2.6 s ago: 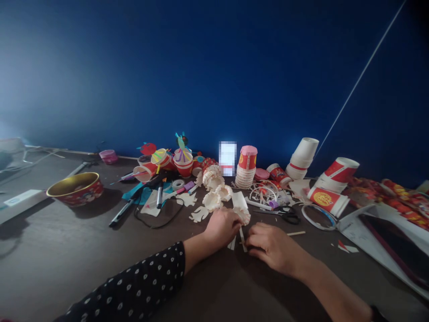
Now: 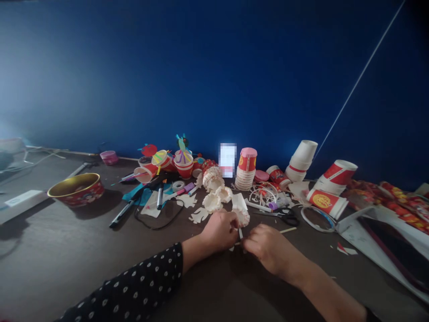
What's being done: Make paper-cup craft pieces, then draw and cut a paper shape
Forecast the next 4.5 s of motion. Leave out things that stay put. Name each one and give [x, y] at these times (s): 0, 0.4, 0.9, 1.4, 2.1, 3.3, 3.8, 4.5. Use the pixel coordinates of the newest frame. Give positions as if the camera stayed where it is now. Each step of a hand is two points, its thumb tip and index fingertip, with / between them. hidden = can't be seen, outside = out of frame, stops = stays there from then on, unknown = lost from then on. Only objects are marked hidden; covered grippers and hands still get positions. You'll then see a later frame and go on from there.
thin wooden stick: [288, 230] [286, 229] [290, 229] [302, 250] [302, 252] [303, 259] stops
left hand: [230, 230]/[237, 230] [234, 248]/[240, 238] [238, 244]/[239, 247] [233, 245]/[235, 248] [238, 250]/[238, 251] [239, 251]/[236, 251] [235, 247]/[237, 250] [242, 249]/[238, 250]
right hand: [248, 248]/[249, 254] [248, 243]/[242, 244] [254, 244]/[249, 248] [249, 249]/[248, 254] [249, 250]/[249, 256] [246, 254]/[246, 258] [247, 254]/[244, 258] [247, 250]/[244, 255]

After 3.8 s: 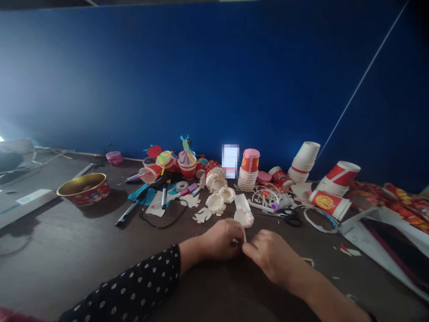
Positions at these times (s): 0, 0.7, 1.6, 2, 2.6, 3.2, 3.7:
left hand: [238, 247]/[241, 250] [246, 249]/[242, 250] [240, 251]/[244, 252] [241, 251]/[242, 252] [240, 251]/[242, 253] [240, 252]/[244, 254] [244, 257]/[246, 253]
right hand: [250, 254]/[248, 257] [250, 250]/[247, 255] [255, 249]/[248, 248] [253, 249]/[250, 254] stops

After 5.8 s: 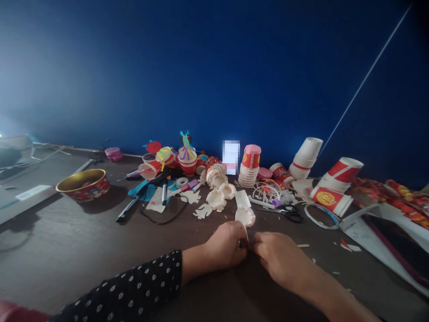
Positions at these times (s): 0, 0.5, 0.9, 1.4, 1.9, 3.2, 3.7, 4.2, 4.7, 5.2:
left hand: [240, 249]/[247, 252] [242, 250]/[248, 252] [244, 250]/[247, 253] [243, 248]/[248, 252] [241, 250]/[246, 251] [243, 247]/[247, 250] [240, 245]/[246, 247] [240, 244]/[246, 245] [239, 243]/[244, 248] [244, 242]/[246, 247]

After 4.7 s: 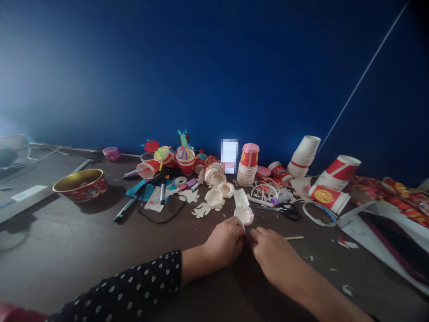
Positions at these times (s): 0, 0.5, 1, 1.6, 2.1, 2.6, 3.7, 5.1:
left hand: [237, 241]/[242, 246] [243, 240]/[244, 245] [233, 244]/[244, 233] [237, 240]/[244, 237] [240, 236]/[244, 242] [241, 235]/[242, 242] [235, 230]/[242, 234] [241, 230]/[242, 235]
right hand: [252, 243]/[248, 247] [257, 245]/[251, 250] [256, 247]/[249, 248] [255, 242]/[248, 244] [256, 239]/[247, 240] [257, 244]/[248, 247] [262, 244]/[249, 245] [259, 242]/[245, 236]

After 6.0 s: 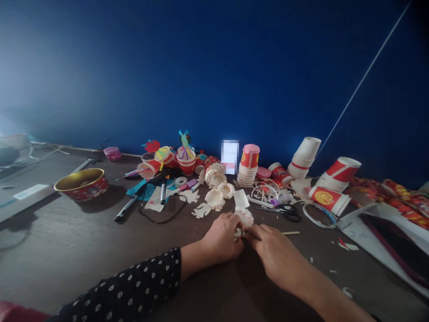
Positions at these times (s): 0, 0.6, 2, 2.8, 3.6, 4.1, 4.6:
left hand: [236, 239]/[241, 231] [240, 234]/[241, 236] [240, 234]/[240, 233] [244, 230]/[240, 234] [245, 229]/[241, 232] [243, 230]/[240, 233] [240, 230]/[240, 231]

